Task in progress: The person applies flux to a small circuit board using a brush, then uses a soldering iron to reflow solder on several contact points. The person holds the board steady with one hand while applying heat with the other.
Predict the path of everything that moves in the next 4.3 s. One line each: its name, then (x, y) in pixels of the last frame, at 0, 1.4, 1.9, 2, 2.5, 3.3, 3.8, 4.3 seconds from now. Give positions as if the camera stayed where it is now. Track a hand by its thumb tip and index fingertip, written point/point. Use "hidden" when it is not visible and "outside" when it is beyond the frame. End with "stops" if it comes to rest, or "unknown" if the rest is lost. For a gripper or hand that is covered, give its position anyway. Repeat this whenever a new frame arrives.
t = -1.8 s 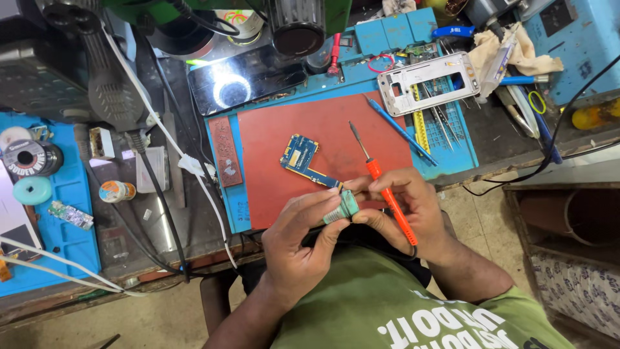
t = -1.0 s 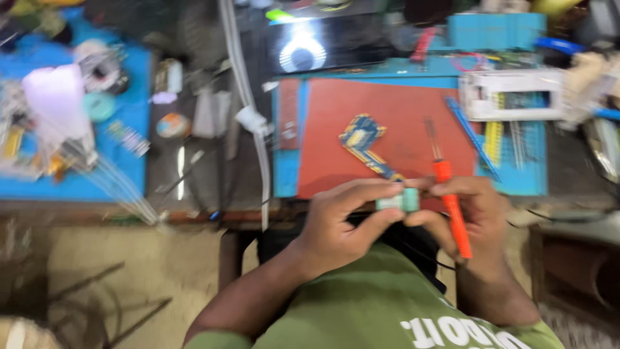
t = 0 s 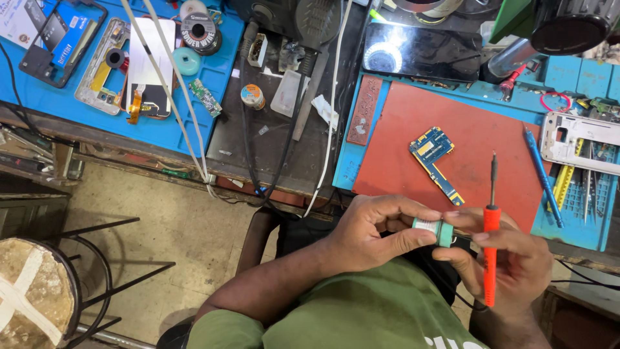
orange-handled soldering iron: (491, 235) (532, 211) (545, 220) (545, 211) (531, 166) (512, 163) (508, 166) (508, 171)
small green-capped flux bottle: (433, 232) (264, 69) (294, 55) stops
left hand: (425, 237)/(437, 216) (279, 83)/(254, 54) (296, 81)/(273, 48) (307, 83)/(281, 60) (449, 140)/(457, 96) (438, 137)/(446, 96) (436, 142)/(441, 103) (436, 146)/(440, 108)
right hand: (441, 255)/(480, 231) (496, 217)/(522, 206) (528, 209)/(536, 198) (526, 199)/(533, 188) (511, 152)/(517, 138) (493, 153)/(498, 139) (489, 157)/(494, 144) (490, 162)/(495, 146)

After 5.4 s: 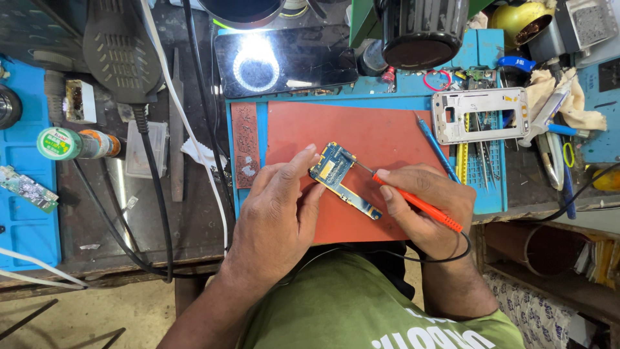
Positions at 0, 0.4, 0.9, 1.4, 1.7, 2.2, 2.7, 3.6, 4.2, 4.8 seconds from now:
orange-handled soldering iron: (404, 194) (405, 191) (405, 188) (405, 188) (407, 185) (408, 181) (409, 176) (405, 175) (403, 169) (411, 166)
blue L-shaped circuit board: (336, 174) (338, 172) (338, 170) (339, 168) (339, 167) (339, 164) (340, 162) (338, 159) (339, 157) (340, 153)
left hand: (322, 186)/(311, 146) (323, 186)/(313, 144) (324, 183)/(314, 143) (325, 180)/(316, 138) (327, 177)/(318, 136) (327, 174)/(317, 133) (327, 172)/(317, 129) (326, 167)/(316, 126) (324, 166)/(314, 123) (328, 160)/(317, 116)
right hand: (384, 188)/(384, 174) (385, 187)/(385, 171) (386, 184)/(387, 166) (386, 184)/(387, 167) (387, 181)/(388, 163) (387, 177)/(388, 159) (388, 174)/(389, 156) (387, 170)/(386, 152) (387, 169)/(387, 149) (391, 164)/(391, 143)

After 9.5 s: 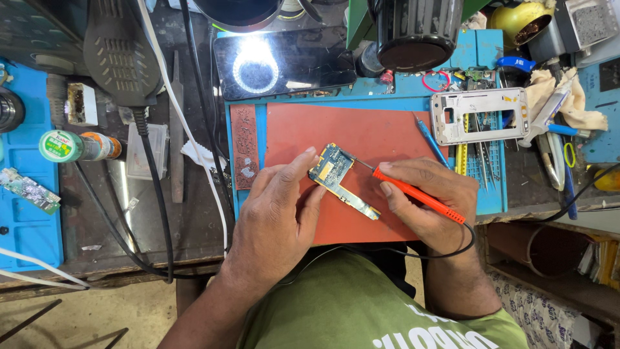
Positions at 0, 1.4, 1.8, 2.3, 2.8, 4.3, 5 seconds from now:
orange-handled soldering iron: (406, 188) (407, 186) (407, 187) (402, 194) (406, 186) (397, 222) (396, 221)
blue L-shaped circuit board: (335, 174) (336, 173) (336, 173) (337, 174) (336, 173) (328, 194) (328, 193)
left hand: (321, 191)/(311, 149) (322, 190)/(312, 148) (323, 190)/(313, 147) (323, 190)/(313, 147) (322, 190)/(312, 147) (312, 212)/(300, 169) (312, 210)/(300, 170)
right hand: (385, 185)/(387, 166) (386, 183)/(389, 165) (386, 184)/(387, 165) (382, 192)/(383, 172) (386, 184)/(388, 164) (380, 218)/(380, 199) (379, 215)/(379, 197)

